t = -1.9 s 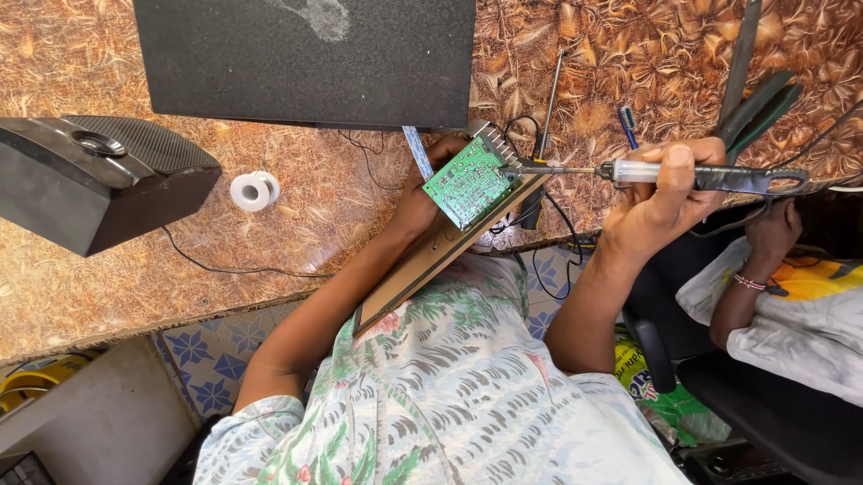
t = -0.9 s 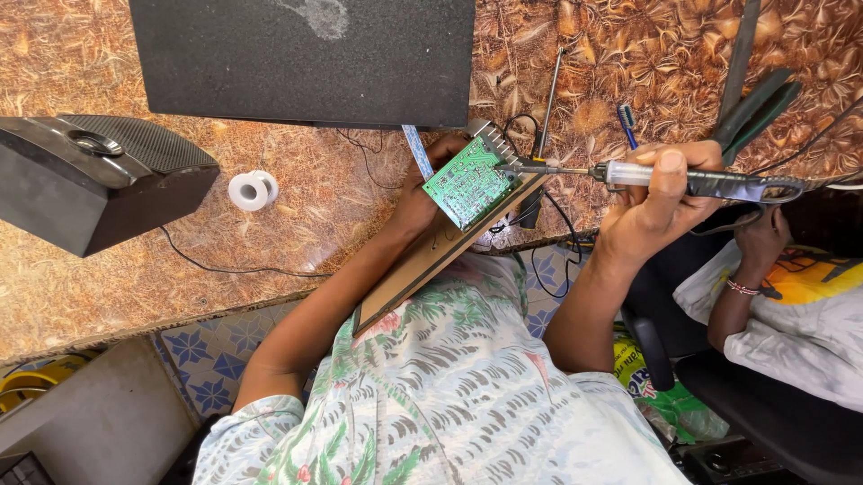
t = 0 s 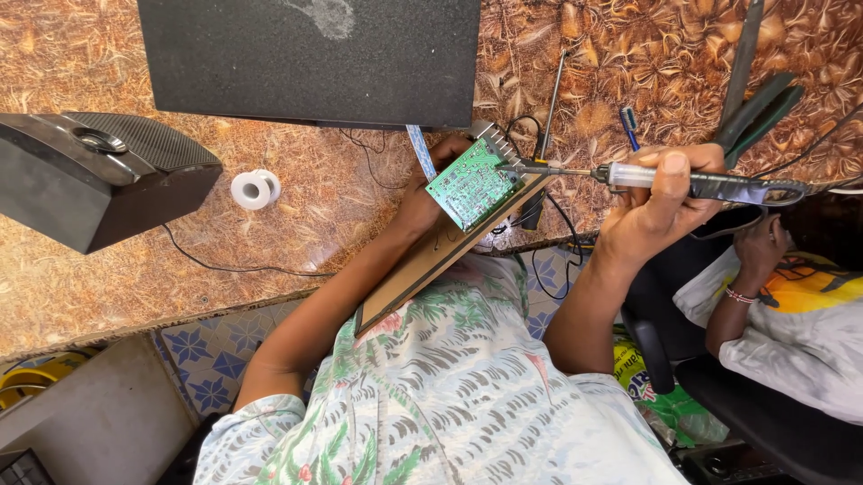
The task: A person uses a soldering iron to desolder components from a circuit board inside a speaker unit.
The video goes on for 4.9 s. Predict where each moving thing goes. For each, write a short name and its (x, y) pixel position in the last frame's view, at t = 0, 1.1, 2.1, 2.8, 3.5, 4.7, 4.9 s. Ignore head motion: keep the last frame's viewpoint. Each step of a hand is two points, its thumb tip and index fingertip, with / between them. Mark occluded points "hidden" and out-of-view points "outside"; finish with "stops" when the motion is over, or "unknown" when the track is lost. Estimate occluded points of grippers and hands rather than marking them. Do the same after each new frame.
soldering iron with black handle and clear collar: (639, 176) (635, 171) (647, 178) (655, 183) (657, 180) (644, 200) (649, 187)
right hand: (677, 159)/(667, 175) (671, 152)/(662, 169) (683, 161)/(666, 176) (693, 167)/(673, 185) (697, 162)/(677, 179) (681, 191)/(666, 199) (685, 172)/(663, 185)

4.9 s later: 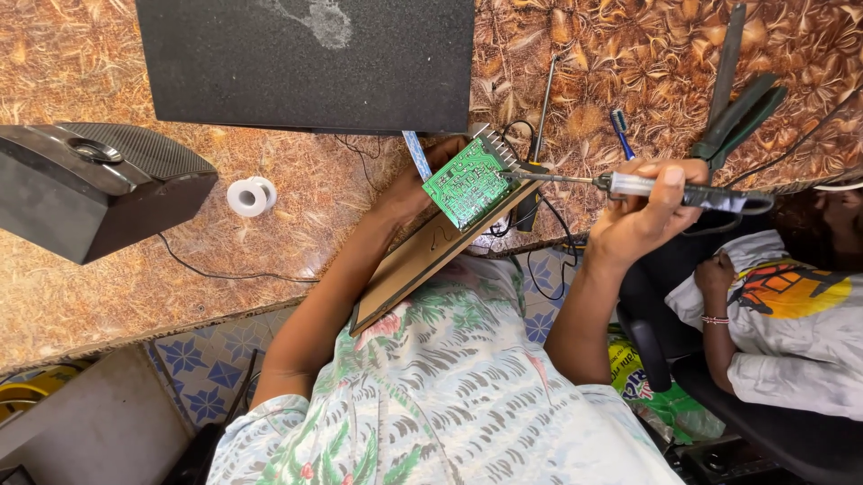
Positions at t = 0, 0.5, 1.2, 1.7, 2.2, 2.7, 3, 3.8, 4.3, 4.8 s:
left hand: (473, 175)/(469, 174) (470, 173)/(463, 174) (470, 172)/(476, 166) (470, 172)/(476, 166) (470, 172)/(474, 168) (470, 172)/(477, 155) (469, 170)/(476, 154) (478, 170)/(485, 155) stops
right hand: (672, 170)/(652, 184) (667, 167)/(658, 180) (668, 167)/(670, 175) (668, 163)/(648, 176) (665, 165)/(654, 176) (666, 166)/(666, 178) (670, 170)/(671, 181) (671, 173)/(674, 182) (671, 174)/(667, 185) (672, 178)/(663, 189)

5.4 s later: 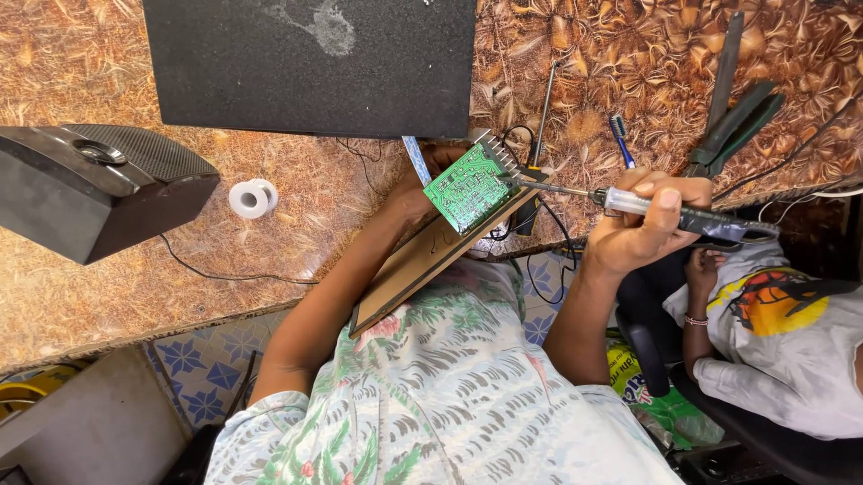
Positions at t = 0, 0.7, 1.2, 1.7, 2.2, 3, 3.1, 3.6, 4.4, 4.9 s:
left hand: (477, 180)/(484, 165) (478, 182)/(482, 165) (476, 181)/(482, 166) (475, 181)/(480, 163) (463, 179)/(472, 161) stops

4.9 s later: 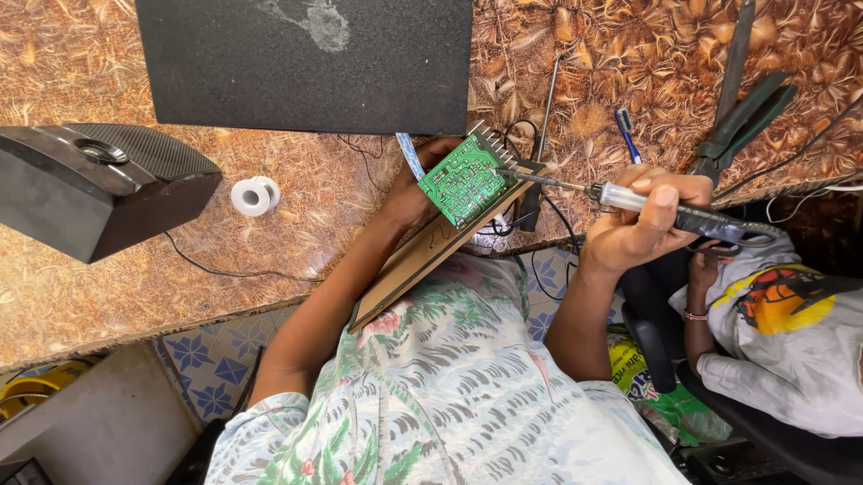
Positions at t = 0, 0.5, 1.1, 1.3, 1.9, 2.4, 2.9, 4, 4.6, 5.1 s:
soldering iron with black handle and clear collar: (630, 201) (627, 203) (623, 210) (622, 214) (599, 238) (601, 233) (608, 227) (613, 227) (622, 230) (623, 231)
right hand: (664, 188)/(658, 202) (660, 194)/(651, 203) (655, 203)/(650, 204) (652, 209)/(647, 208) (603, 247)/(603, 234) (616, 243)/(610, 227) (630, 235)/(623, 223) (639, 234)/(632, 226) (645, 235)/(638, 227) (648, 238)/(640, 228)

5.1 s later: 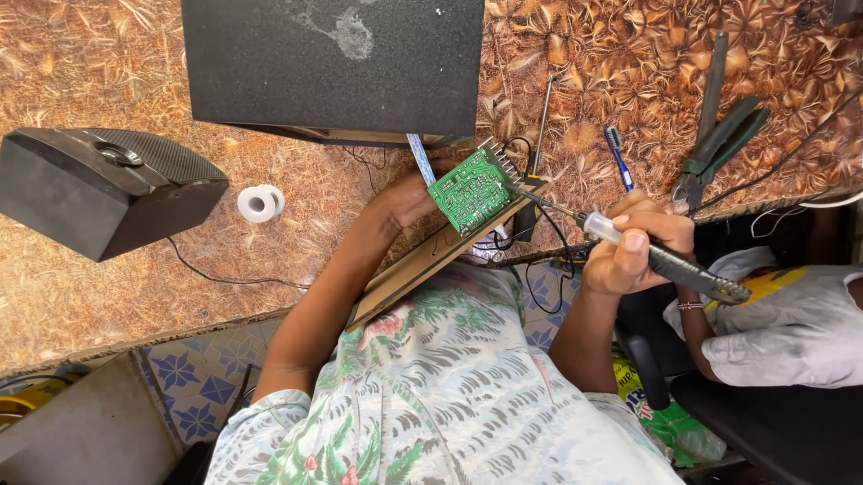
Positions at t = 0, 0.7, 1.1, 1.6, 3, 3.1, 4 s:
left hand: (457, 172)/(471, 164) (463, 179)/(476, 172) (466, 179)/(480, 174) (466, 187)/(460, 190) (467, 182)/(468, 184) (467, 182)/(467, 185) (466, 184)/(460, 195)

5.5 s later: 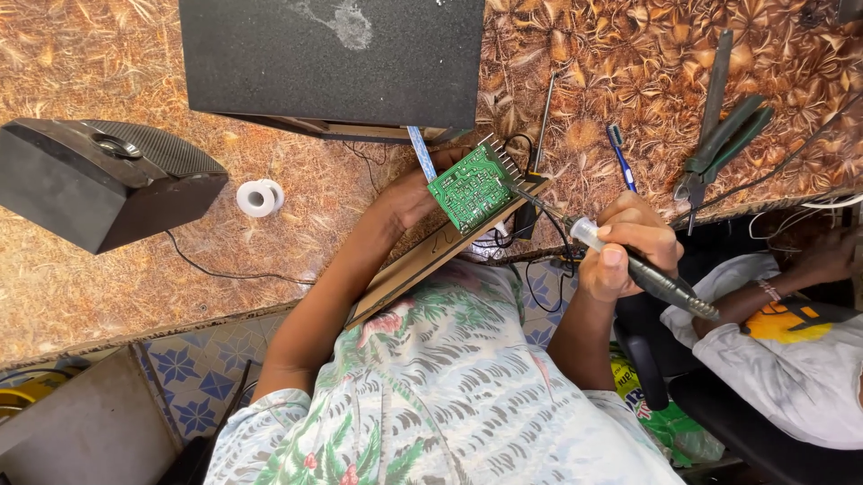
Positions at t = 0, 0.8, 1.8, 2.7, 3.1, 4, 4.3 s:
soldering iron with black handle and clear collar: (597, 240) (593, 249) stops
right hand: (609, 255)/(605, 239) (592, 264)/(589, 246) (584, 265)/(579, 249) (595, 273)/(589, 250) (586, 270)/(585, 253) stops

